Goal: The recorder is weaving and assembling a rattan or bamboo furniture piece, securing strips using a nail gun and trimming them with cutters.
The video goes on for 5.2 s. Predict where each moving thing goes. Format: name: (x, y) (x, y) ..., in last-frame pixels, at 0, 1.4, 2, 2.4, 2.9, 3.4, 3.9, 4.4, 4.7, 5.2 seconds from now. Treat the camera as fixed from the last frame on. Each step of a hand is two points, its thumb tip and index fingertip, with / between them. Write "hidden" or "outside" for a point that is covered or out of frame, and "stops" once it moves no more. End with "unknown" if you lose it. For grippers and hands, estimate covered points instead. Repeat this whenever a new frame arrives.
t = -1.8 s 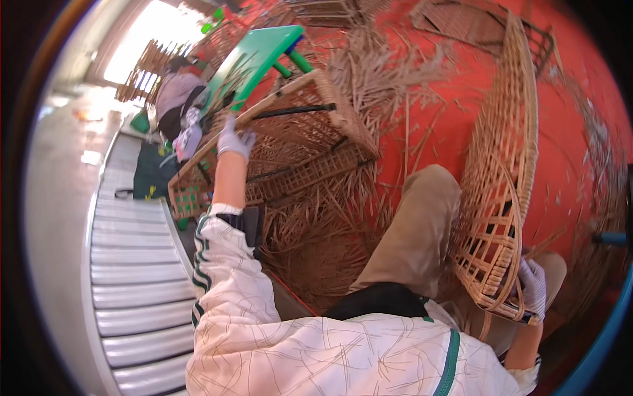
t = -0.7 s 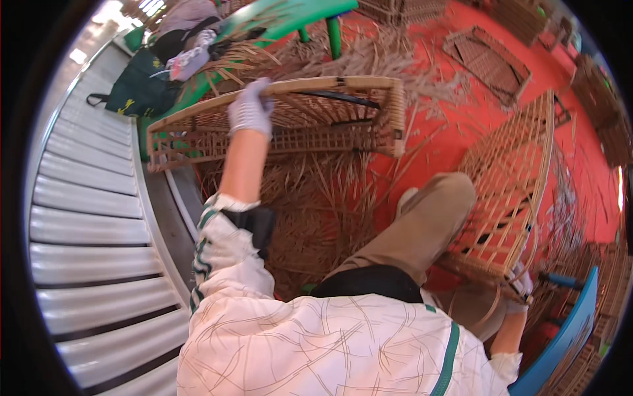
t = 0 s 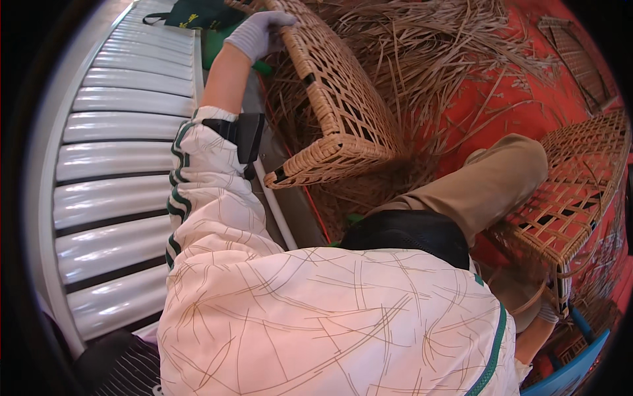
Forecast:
finished woven rattan tray: (331, 104) (322, 106) (328, 104) (340, 98) (339, 98) (342, 86) stops
left hand: (286, 17)/(290, 17) (283, 29)/(286, 27) (303, 22)/(307, 24) (329, 6)/(326, 11) (304, 9)/(295, 6) outside outside outside outside (513, 272)/(522, 279)

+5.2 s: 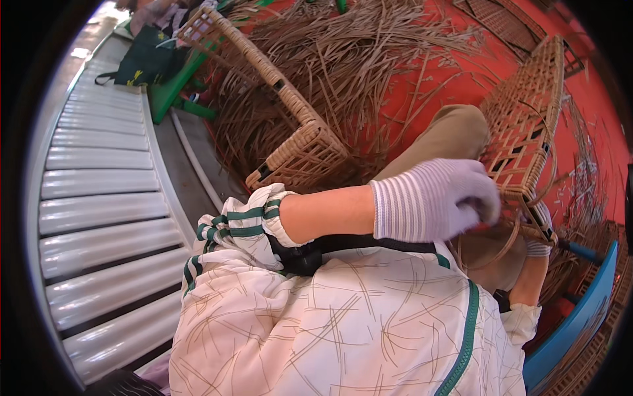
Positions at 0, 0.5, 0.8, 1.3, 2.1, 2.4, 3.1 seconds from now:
finished woven rattan tray: (275, 111) (275, 111) (275, 111) (310, 90) (244, 129) (251, 145) (435, 139)
unfinished woven rattan tray with black frame: hidden (523, 142) (514, 140) (512, 145) (506, 126) (511, 130) (520, 141)
left hand: (473, 216)/(485, 218) (537, 186)/(551, 189) (524, 144)/(534, 133) (341, 140)/(332, 125) (294, 189)/(286, 174) (319, 202)/(309, 192) (540, 177)/(553, 178)

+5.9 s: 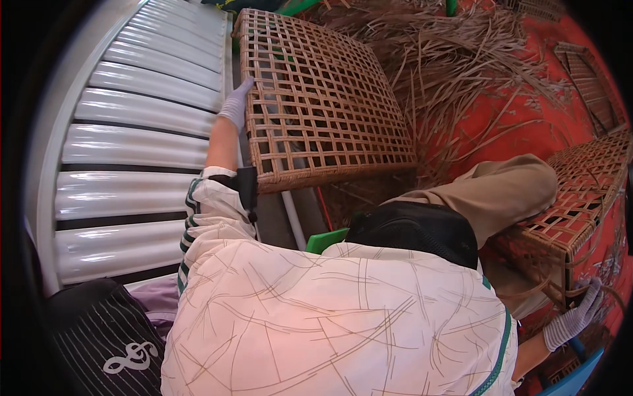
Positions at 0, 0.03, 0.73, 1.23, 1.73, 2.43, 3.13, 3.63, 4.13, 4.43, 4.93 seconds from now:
finished woven rattan tray: (321, 99) (322, 99) (367, 96) (376, 90) (390, 88) (391, 89) (383, 88) stops
long rattan binding strip: (611, 294) (611, 295) (614, 307) stops
left hand: (245, 75)/(252, 81) (251, 72)/(259, 79) (356, 16)/(355, 20) (379, 8)/(376, 15) (398, 5)/(393, 12) (399, 5)/(394, 12) (393, 10)/(385, 16) stops

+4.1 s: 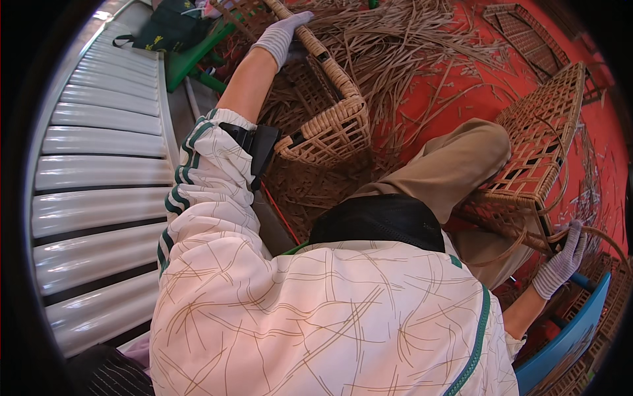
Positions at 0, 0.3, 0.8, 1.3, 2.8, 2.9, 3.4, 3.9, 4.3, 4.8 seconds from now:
finished woven rattan tray: (312, 94) (313, 93) (312, 93) (311, 93) (494, 142) stops
unfinished woven rattan tray with black frame: (537, 146) (537, 144) (537, 145) (538, 146) (560, 175) (558, 175) (555, 170) (546, 164) (547, 168) (562, 144)
long rattan binding strip: (605, 237) (605, 237) (605, 238) (606, 237) (602, 250) (598, 250) (566, 184) (544, 163) (547, 168) hidden
left hand: (310, 17)/(304, 23) (310, 16)/(304, 22) (310, 16)/(305, 22) (309, 16)/(304, 23) (532, 227)/(540, 211) (528, 227)/(538, 210) (526, 220)/(536, 199) (533, 211)/(540, 206) (533, 216)/(549, 220) (537, 221)/(541, 213)
right hand: (574, 228)/(572, 223) (574, 227)/(571, 223) (574, 228)/(571, 223) (575, 227)/(574, 222) (569, 222)/(569, 216) (568, 221)/(566, 217) (564, 181)/(556, 182) (524, 179)/(518, 179) (529, 181)/(522, 182) (514, 190)/(516, 180)

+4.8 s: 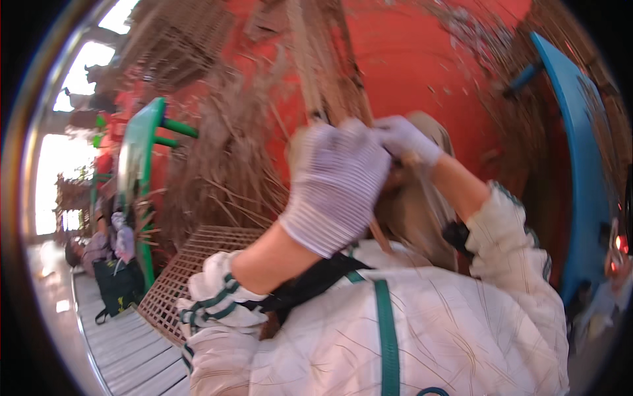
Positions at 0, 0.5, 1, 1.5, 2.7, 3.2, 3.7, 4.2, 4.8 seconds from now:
unfinished woven rattan tray with black frame: (331, 79) (332, 58) (323, 76) (353, 112) (352, 116) (354, 120) (343, 115) (344, 115) (339, 107)
left hand: (376, 173)/(372, 161) (392, 184)/(391, 169) (383, 175)/(383, 163) (380, 170)/(384, 161) (382, 166)/(385, 154) (381, 166)/(387, 154) (381, 174)/(382, 159) (383, 174)/(384, 159) (389, 174)/(387, 163)
right hand: (370, 151)/(364, 142) (379, 145)/(377, 147) (445, 121)/(440, 112) (415, 196)/(405, 174) (399, 193)/(399, 176) (424, 192)/(426, 176) (401, 177)/(399, 158) (402, 179)/(400, 157) (409, 179)/(409, 152)

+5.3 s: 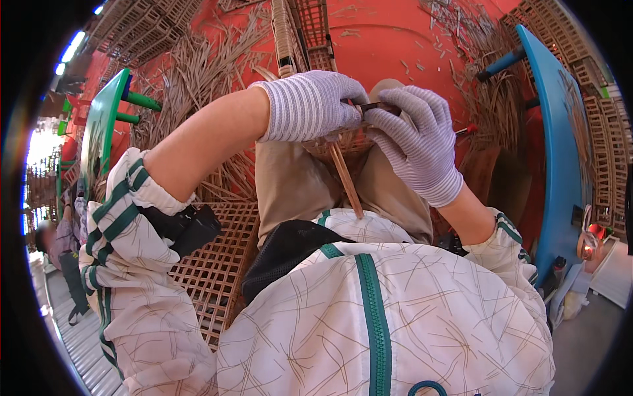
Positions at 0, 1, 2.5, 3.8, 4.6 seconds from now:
unfinished woven rattan tray with black frame: (309, 49) (309, 58) (292, 61) (311, 97) (284, 71)
left hand: (355, 118)/(356, 109) (360, 117)/(363, 114) (355, 113)/(361, 98) (292, 152)/(296, 139) (313, 141)/(321, 125)
right hand: (379, 133)/(375, 114) (382, 132)/(370, 123) (370, 138)/(366, 127) (384, 138)/(374, 127) (353, 73)/(324, 67)

